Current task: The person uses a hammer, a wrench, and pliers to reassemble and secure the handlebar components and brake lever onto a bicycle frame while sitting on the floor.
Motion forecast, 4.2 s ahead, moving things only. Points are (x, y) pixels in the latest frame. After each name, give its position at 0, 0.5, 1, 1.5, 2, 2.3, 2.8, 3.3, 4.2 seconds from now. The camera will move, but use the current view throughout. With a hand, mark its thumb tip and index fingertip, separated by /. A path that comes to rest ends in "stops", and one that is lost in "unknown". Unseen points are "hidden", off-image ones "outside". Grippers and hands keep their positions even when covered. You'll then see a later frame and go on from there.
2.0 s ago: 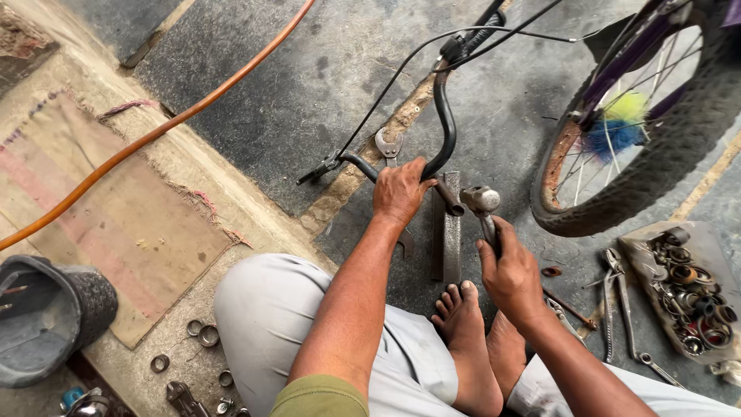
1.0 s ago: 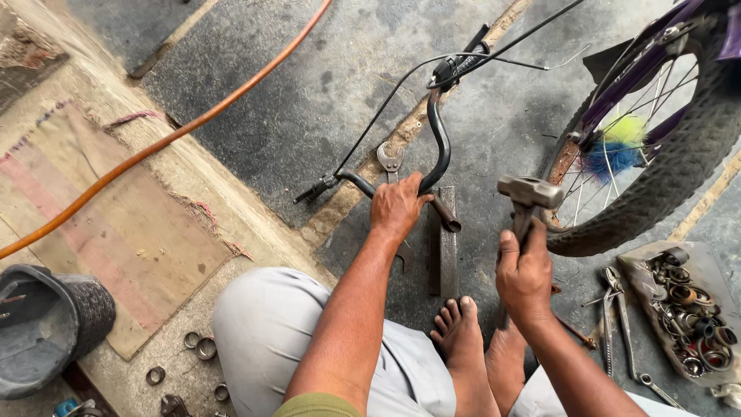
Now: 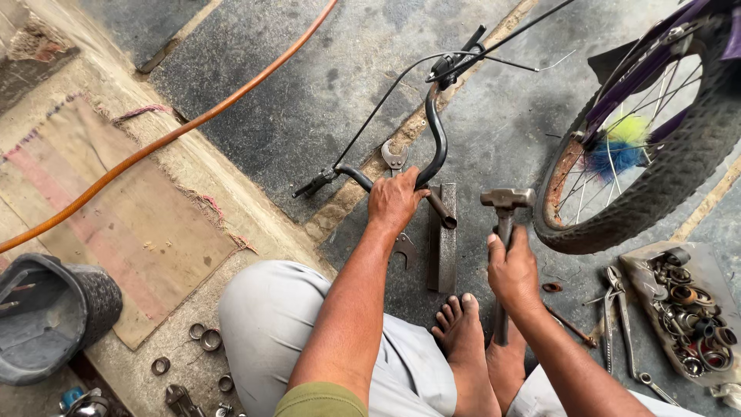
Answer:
steel hammer: (504, 241) (497, 248) (474, 249) (476, 254) (478, 250) (488, 256) (477, 252) (479, 248) (489, 249)
left hand: (428, 195)/(414, 187) (429, 193)/(414, 186) (428, 193)/(413, 188) (427, 196)/(413, 189) (426, 194)/(413, 188) (415, 180)/(414, 185) stops
right hand: (491, 239)/(502, 239) (487, 253)/(500, 244) (467, 252)/(480, 243) (466, 251)/(478, 245) (471, 250)/(483, 246) (477, 260)/(490, 254) (469, 257)/(480, 249) (470, 253)/(484, 247) (478, 254)/(492, 253)

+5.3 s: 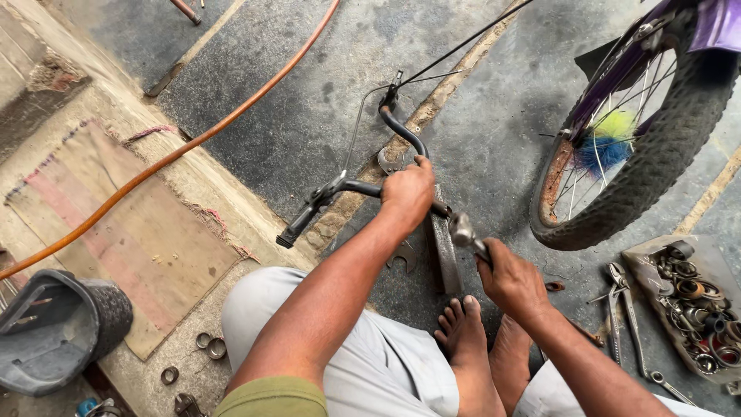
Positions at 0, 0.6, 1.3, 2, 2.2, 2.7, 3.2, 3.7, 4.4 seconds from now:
black bicycle handlebar with brake levers: (416, 185) (401, 186) (400, 183) (396, 197) (400, 200) (404, 196) (414, 192) (433, 211) (433, 227)
steel hammer: (486, 255) (471, 263) (481, 255) (507, 264) stops
silver slip-joint pliers: (550, 322) (550, 322) (550, 322) (550, 322) (555, 317) (525, 290) (487, 286) (455, 306) (441, 330)
left hand: (420, 183)/(418, 153) (407, 190)/(413, 156) (406, 192)/(413, 163) (414, 206)/(402, 187) (418, 208)/(406, 188) (421, 208)/(411, 194) (435, 196)/(423, 179) (453, 218)/(435, 205) (452, 237)/(439, 217)
right hand: (477, 260)/(485, 245) (471, 269)/(469, 250) (482, 264)/(487, 252) (561, 325)/(578, 323) (554, 334)/(568, 323) (529, 305)/(538, 295) (483, 295)/(484, 313) (477, 335)/(450, 308) (472, 337)/(450, 319)

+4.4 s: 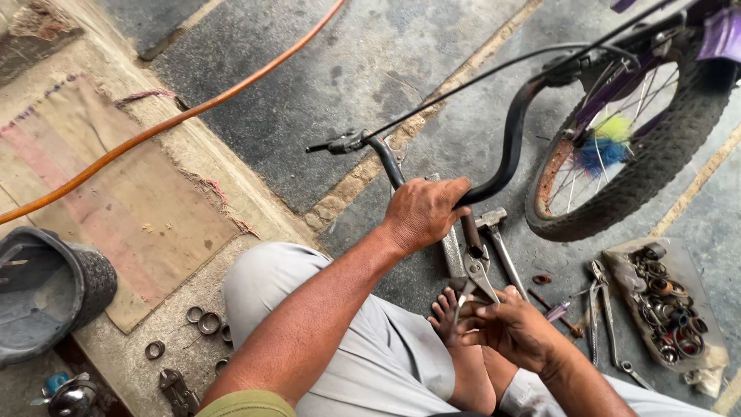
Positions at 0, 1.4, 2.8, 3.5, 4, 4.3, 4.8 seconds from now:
black bicycle handlebar with brake levers: (453, 203) (454, 197) (454, 194) (455, 194) (457, 194) (463, 197) (471, 199)
silver slip-joint pliers: (477, 279) (472, 285) (471, 292) (472, 282) (471, 278) (470, 279) (459, 281)
left hand: (470, 212)/(460, 193) (470, 208)/(463, 188) (472, 199)/(459, 185) (473, 202)/(462, 185) (474, 205)/(466, 182) (477, 207)/(474, 185) (484, 210)/(478, 193)
right hand: (479, 308)/(457, 293) (467, 318)/(447, 297) (463, 302)/(451, 299) (470, 312)/(453, 301) (473, 313)/(451, 287) (477, 304)/(453, 288) (482, 307)/(450, 313)

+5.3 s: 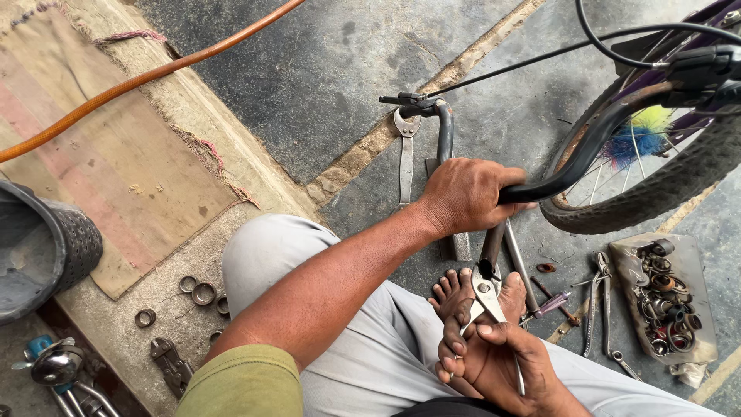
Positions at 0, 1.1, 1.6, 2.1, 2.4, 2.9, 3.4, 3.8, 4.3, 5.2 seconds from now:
black bicycle handlebar with brake levers: (500, 195) (468, 178) (453, 176) (440, 181) (437, 179) (438, 178) (434, 178) (433, 170) (436, 174) (434, 178)
steel hammer: (515, 253) (515, 253) (515, 253) (509, 233) (509, 233) (498, 261) (493, 272) (492, 255) (502, 242) (482, 249)
silver slip-joint pliers: (486, 303) (488, 376) (516, 298) (573, 246) stops
left hand: (529, 205)/(514, 189) (492, 175)/(483, 171) (470, 171)/(467, 175) (451, 173)/(448, 172) (446, 174)/(446, 150) (446, 174)/(448, 148) (446, 170)/(449, 145) (443, 167)/(450, 144) (443, 173)/(452, 147) (442, 173)/(452, 150)
right hand: (487, 328)/(465, 324) (465, 327)/(458, 319) (497, 293)/(504, 293) (508, 245)/(520, 236) (501, 240)/(515, 232) (481, 274)/(489, 259) (474, 278)/(479, 262) (467, 264)/(479, 253) (483, 245)/(493, 241) (466, 251)/(480, 247)

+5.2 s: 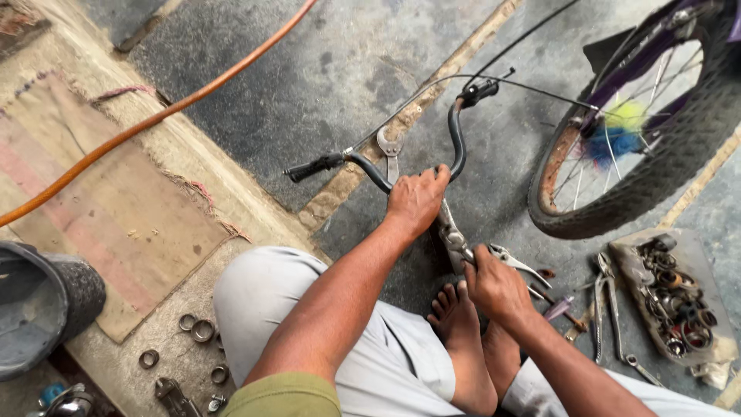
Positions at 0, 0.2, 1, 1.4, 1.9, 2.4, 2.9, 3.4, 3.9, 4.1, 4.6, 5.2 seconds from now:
black bicycle handlebar with brake levers: (427, 191) (429, 186) (427, 182) (426, 179) (428, 184) (428, 187) (427, 190) (425, 191) (422, 182) (424, 173) stops
steel hammer: (474, 261) (486, 265) (497, 253) (477, 251) (499, 256) (482, 281) (481, 279) (482, 262) (506, 254) (502, 248) (481, 246) (501, 244)
right hand: (466, 261)/(479, 256) (472, 260)/(483, 254) (484, 251)/(496, 247) (471, 254)/(483, 251) (488, 254)/(500, 254) (473, 288)/(473, 268) (470, 279)/(477, 269) (468, 268)/(482, 260) (487, 245)/(495, 259) (483, 238)/(488, 252) (468, 234)/(475, 242) (487, 236)/(496, 242)

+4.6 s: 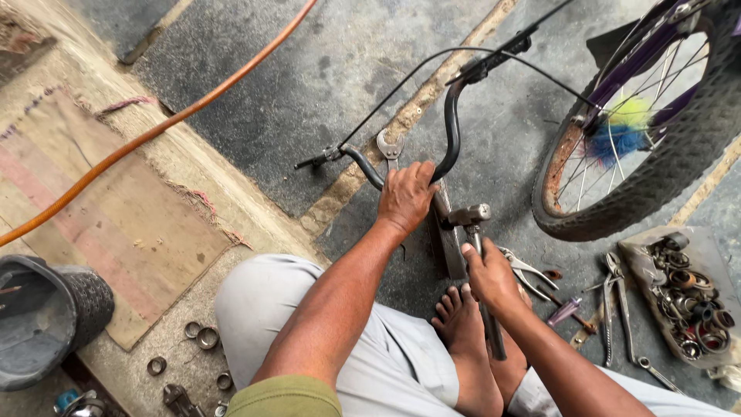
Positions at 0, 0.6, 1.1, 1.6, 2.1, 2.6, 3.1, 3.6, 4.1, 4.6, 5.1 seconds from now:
steel hammer: (478, 257) (499, 256) (488, 262) (508, 265) (523, 258) stops
small rusty stem wedge nut: (552, 273) (552, 273) (552, 273) (551, 270) (550, 268) (550, 266) (482, 262) (463, 251) stops
left hand: (437, 184)/(432, 166) (434, 187)/(428, 173) (434, 185)/(428, 172) (432, 185)/(428, 173) (433, 196)/(426, 179) (432, 205)/(426, 179) (424, 201)/(433, 187) (425, 205)/(433, 188) stops
right hand: (467, 243)/(475, 251) (487, 245)/(497, 251) (475, 252)/(487, 253) (488, 256)/(496, 261) (560, 261)/(553, 250) (561, 275)/(555, 261) (487, 265)/(480, 255) (468, 248)/(464, 241) (455, 255)/(467, 246) stops

